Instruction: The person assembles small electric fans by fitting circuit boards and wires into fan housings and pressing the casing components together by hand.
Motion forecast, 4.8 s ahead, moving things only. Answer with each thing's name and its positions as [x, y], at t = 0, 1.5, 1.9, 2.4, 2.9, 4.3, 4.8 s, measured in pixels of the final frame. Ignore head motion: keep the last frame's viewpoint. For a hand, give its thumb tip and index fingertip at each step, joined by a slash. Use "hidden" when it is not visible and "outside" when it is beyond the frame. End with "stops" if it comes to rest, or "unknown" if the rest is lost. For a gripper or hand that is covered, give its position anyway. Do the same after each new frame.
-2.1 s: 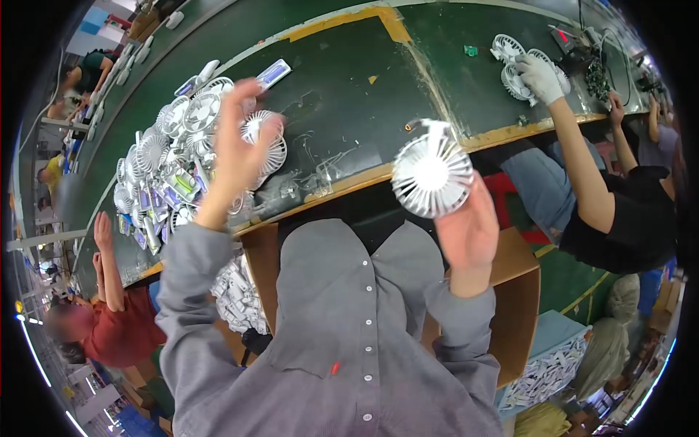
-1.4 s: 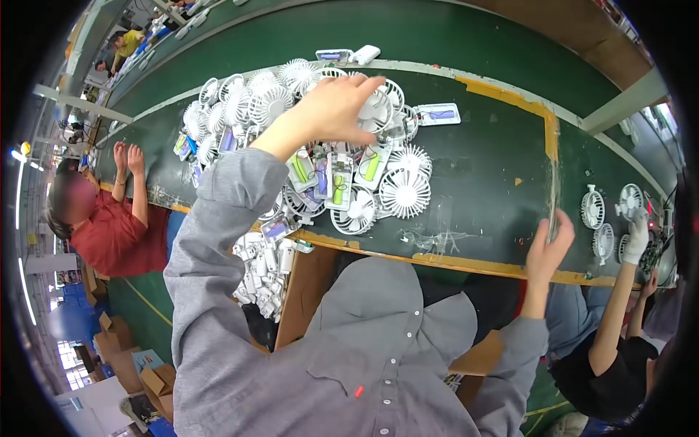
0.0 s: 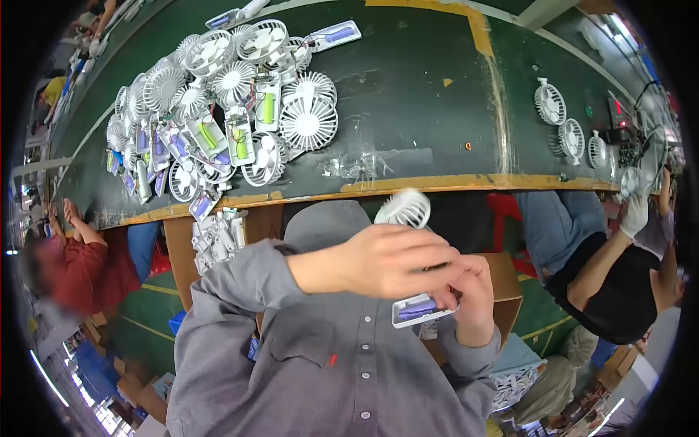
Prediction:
white fan head with circuit board: [404, 211] [457, 254] [512, 197] [534, 153] [565, 115] stops
white fan head with circuit board: [210, 52] [210, 52] [207, 45] [203, 38] [120, 3] [339, 285] [456, 333]
left hand: [434, 271]/[453, 266] [506, 232]/[517, 219] [252, 30]/outside [207, 55]/[182, 22] unknown
right hand: [449, 271]/[437, 287] [453, 280]/[468, 269] [541, 224]/[534, 195] [556, 161]/[552, 157] [533, 116]/[550, 101] [479, 340]/[465, 355] [438, 305]/[500, 291]

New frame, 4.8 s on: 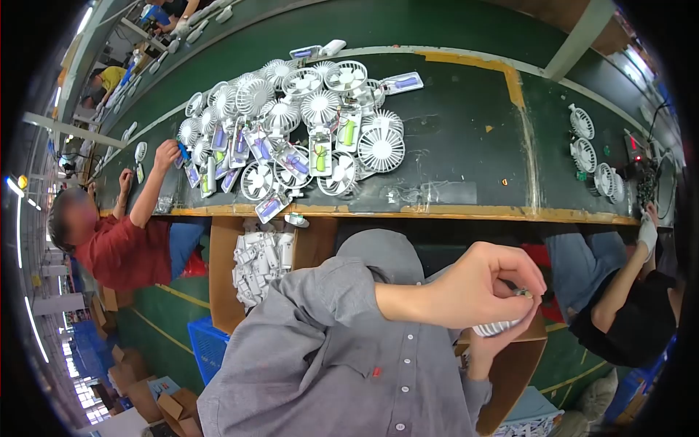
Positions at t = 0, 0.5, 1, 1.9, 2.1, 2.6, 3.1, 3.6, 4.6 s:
white fan head with circuit board: [497, 322] [467, 235] [467, 189] [526, 275] [528, 270] [523, 245] [568, 234] [581, 199] [585, 191]
left hand: [524, 300]/[532, 291] [415, 211]/[418, 196] [430, 228]/[434, 218] [486, 345]/[498, 346] [499, 332]/[516, 321] [517, 265]/[530, 229] [572, 234]/[566, 211] [544, 177]/[542, 140] [301, 115]/[322, 88]
right hand: [477, 311]/[531, 300] [475, 275]/[490, 214] [499, 211]/[494, 182] [496, 288]/[519, 275] [511, 293]/[527, 273] [526, 279]/[537, 256] [534, 243]/[579, 238] [565, 205]/[591, 205] [577, 192]/[596, 193]

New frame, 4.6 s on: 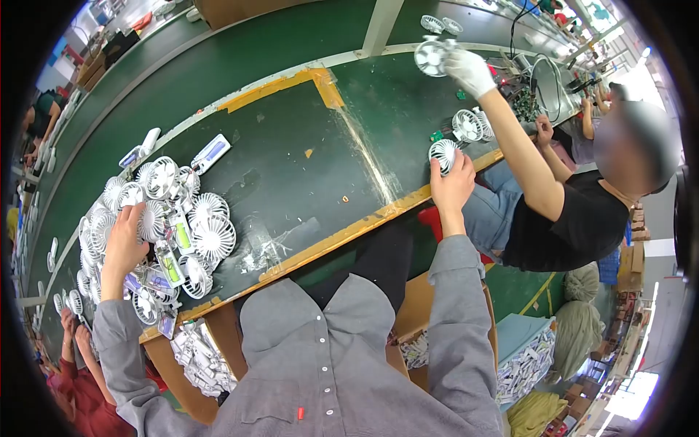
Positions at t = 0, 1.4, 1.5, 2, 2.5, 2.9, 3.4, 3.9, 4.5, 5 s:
white fan head with circuit board: [131, 199] [332, 204] [322, 241] [336, 269] [349, 321] [324, 320] [383, 229] [410, 110] [428, 95] [428, 95]
white fan head with circuit board: [161, 177] [161, 177] [161, 177] [161, 177] [161, 177] [161, 177] [161, 177] [165, 175] [144, 198] [218, 311]
white handle casing with battery: hidden [330, 341] [356, 355] [379, 344] [432, 361] hidden hidden hidden hidden hidden
left hand: [139, 242]/[142, 207] [337, 233]/[323, 181] [337, 255]/[324, 209] [363, 322]/[377, 318] [327, 312]/[331, 302] [265, 284]/[271, 271] [194, 204]/[178, 180] [171, 191]/[162, 152] [191, 238]/[127, 125] [318, 334]/[329, 316]
right hand: [435, 161]/[459, 150] [366, 315]/[357, 326] [377, 318]/[371, 327] [377, 319]/[375, 329] [445, 344]/[445, 347] [407, 325]/[397, 306] [413, 235]/[386, 218] [397, 127]/[405, 115] [259, 241]/[262, 204] [333, 311]/[331, 328]

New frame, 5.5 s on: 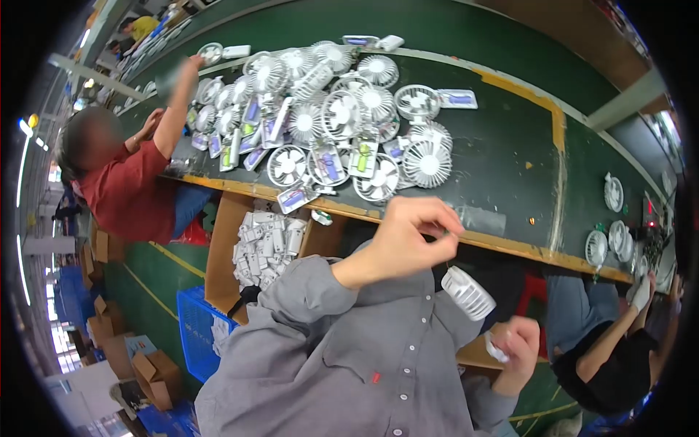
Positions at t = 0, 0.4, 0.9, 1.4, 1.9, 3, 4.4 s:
white fan head with circuit board: [467, 293] [458, 282] [526, 220] [591, 188] stops
left hand: [455, 247]/[459, 241] [476, 272]/[481, 261] [348, 201]/[319, 160] [302, 206]/[296, 196] [338, 203]/[329, 187] [332, 183]/[302, 150] [316, 149]/[316, 145]
right hand: [508, 336]/[505, 345] [480, 361]/[500, 350] [520, 234]/[536, 228] [569, 188]/[581, 176] [364, 349]/[334, 343] [506, 345]/[503, 331] [458, 286]/[459, 278]

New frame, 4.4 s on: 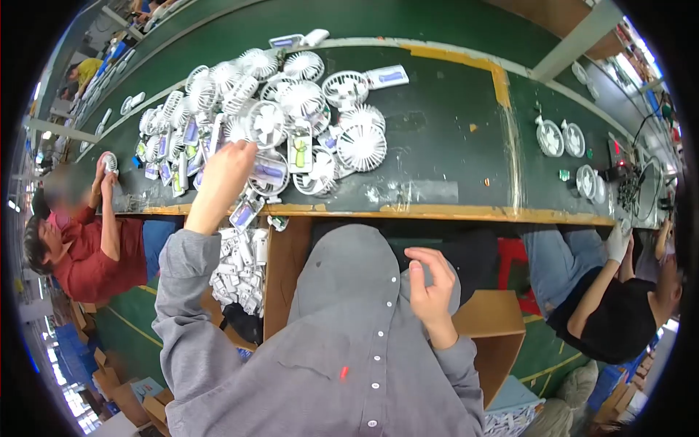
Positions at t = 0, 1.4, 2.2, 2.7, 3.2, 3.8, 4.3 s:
white fan head with circuit board: [265, 123] [260, 121] [472, 293] [457, 293] [417, 237] [415, 225] [413, 212]
white handle casing with battery: [265, 170] [296, 105] [513, 281] [512, 284] [462, 304] [459, 330] [468, 373]
left hand: [249, 157]/[249, 153] [280, 69]/[284, 88] [501, 285]/[514, 260] [472, 272]/[481, 254] [447, 277]/[477, 267] [449, 299]/[461, 289] [456, 268]/[471, 260]
right hand: [415, 264]/[413, 255] [420, 224]/[421, 207] [491, 296]/[517, 255] [522, 294]/[500, 259] [470, 279]/[470, 269] [462, 295]/[448, 308] [476, 358]/[474, 360]

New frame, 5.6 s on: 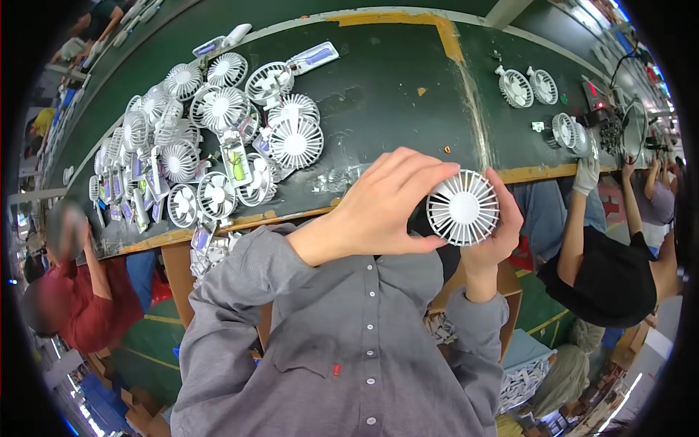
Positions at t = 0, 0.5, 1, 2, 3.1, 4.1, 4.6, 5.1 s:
white fan head with circuit board: [462, 208] [489, 163] [530, 117] stops
white fan head with circuit board: [183, 80] [183, 80] [180, 78] [172, 75] [203, 76] [227, 88] [238, 54] [296, 53]
white handle casing with battery: hidden hidden hidden [199, 43] [186, 53] [246, 53] [302, 10] [332, 12]
left hand: [434, 232]/[454, 167] [374, 102]/[360, 64] [207, 49]/[206, 32] [187, 36]/[183, 32] [170, 35]/[174, 26] [213, 4]/outside outside outside
right hand: [462, 201]/[501, 183] [508, 159]/[502, 156] [523, 148]/[539, 143] [420, 239]/[419, 230] [397, 255]/[399, 249] [355, 198]/[366, 174] [313, 44]/[335, 21] [309, 57]/[334, 38]

